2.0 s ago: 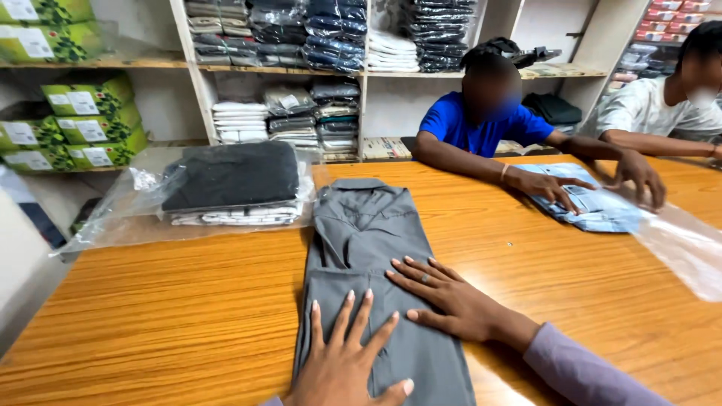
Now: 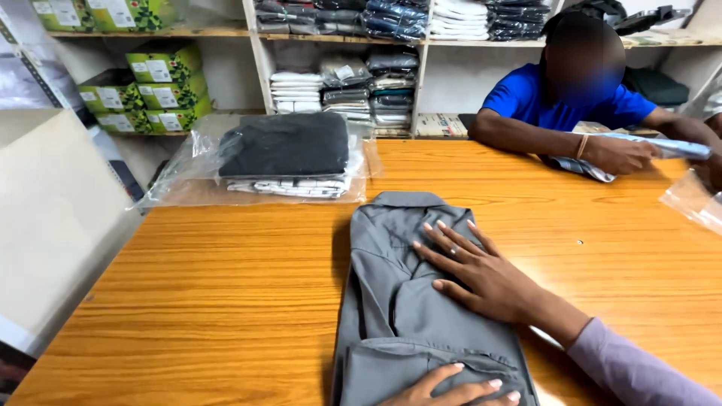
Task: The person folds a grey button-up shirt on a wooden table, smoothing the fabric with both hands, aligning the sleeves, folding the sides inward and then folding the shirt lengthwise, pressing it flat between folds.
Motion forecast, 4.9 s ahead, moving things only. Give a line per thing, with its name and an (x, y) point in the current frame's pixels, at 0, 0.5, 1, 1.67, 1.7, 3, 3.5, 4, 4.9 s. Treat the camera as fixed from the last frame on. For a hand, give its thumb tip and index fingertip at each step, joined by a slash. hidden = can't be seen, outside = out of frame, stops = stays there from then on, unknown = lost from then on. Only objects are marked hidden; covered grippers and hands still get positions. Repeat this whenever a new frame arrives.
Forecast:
grey button-up shirt: (426, 333) (427, 321) (404, 317) (428, 325) (429, 325) (438, 325) (432, 327) (446, 331) (422, 322)
right hand: (437, 288)/(416, 245) (371, 315)/(375, 309) (378, 320)/(364, 313) (376, 313)/(355, 273) (376, 313)/(355, 273) (376, 308)/(373, 298) (372, 314)/(378, 308) (396, 278)/(400, 295) (445, 313)/(429, 265)

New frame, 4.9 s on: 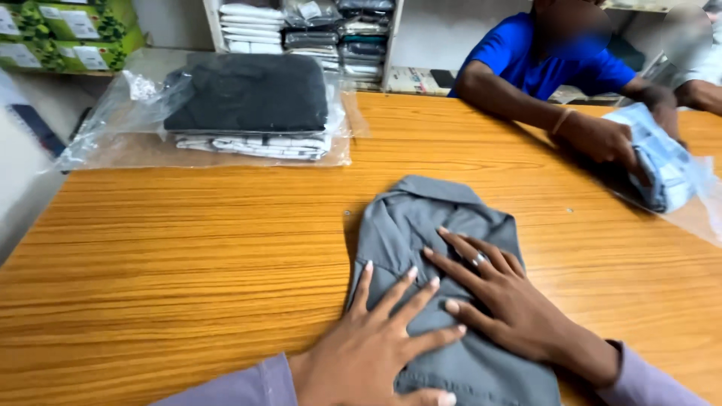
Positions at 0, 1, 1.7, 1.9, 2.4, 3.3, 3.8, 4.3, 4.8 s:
grey button-up shirt: (446, 333) (458, 349) (449, 336) (458, 328) (446, 328) (411, 353) stops
left hand: (441, 397)/(454, 325) (437, 355)/(463, 296) (458, 360)/(465, 290) (443, 336)/(470, 304) (450, 353)/(468, 304) (448, 361)/(466, 307) (458, 378)/(463, 303) (457, 380)/(455, 310) (456, 381)/(464, 310)
right hand: (448, 303)/(429, 249) (476, 338)/(449, 260) (504, 231)/(497, 218) (508, 222)/(506, 222) (506, 211)/(506, 218) (499, 253)/(486, 229) (493, 260)/(480, 221) (456, 351)/(436, 275) (489, 294)/(485, 241)

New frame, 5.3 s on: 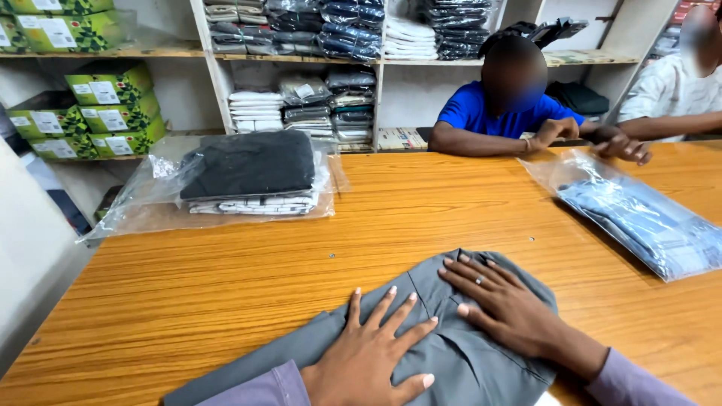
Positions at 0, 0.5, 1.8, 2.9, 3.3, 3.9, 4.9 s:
left hand: (428, 386)/(432, 322) (427, 387)/(433, 324) (428, 383)/(432, 322) (428, 384)/(446, 328) stops

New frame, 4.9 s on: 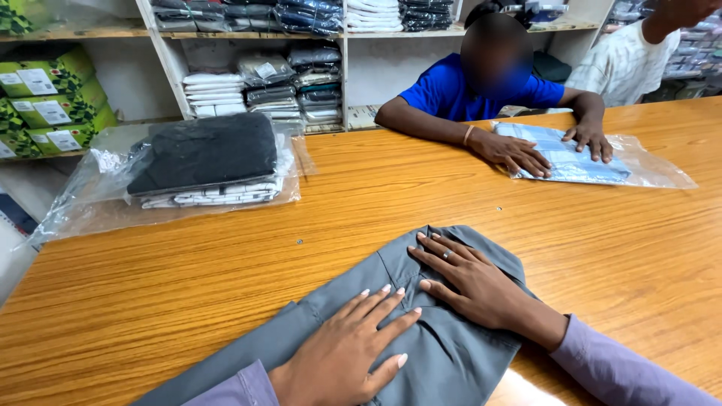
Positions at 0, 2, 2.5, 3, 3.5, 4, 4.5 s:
grey button-up shirt: (350, 342) (350, 342) (336, 325) (326, 312) (380, 326) (393, 306) (390, 293)
right hand: (423, 285)/(412, 246) (428, 283)/(400, 257) (434, 171)/(415, 164) (413, 308)/(384, 311) (461, 286)/(438, 268) (465, 262)/(446, 259) (462, 276)/(446, 249)

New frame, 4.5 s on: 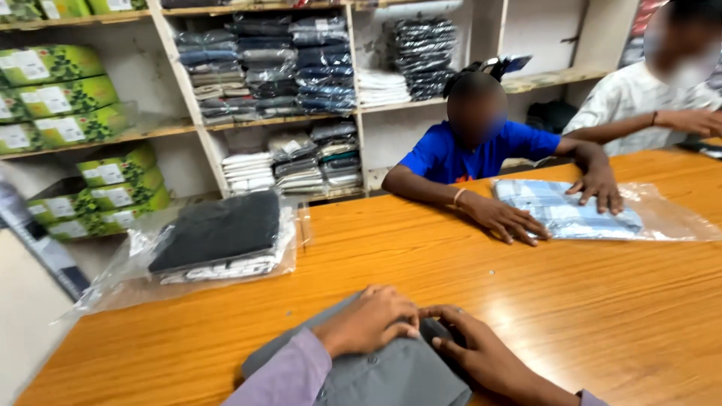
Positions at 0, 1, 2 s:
grey button-up shirt: (363, 361) (355, 374) (351, 381)
right hand: (435, 343)/(420, 315) (419, 360)/(410, 319) (419, 368)/(409, 317)

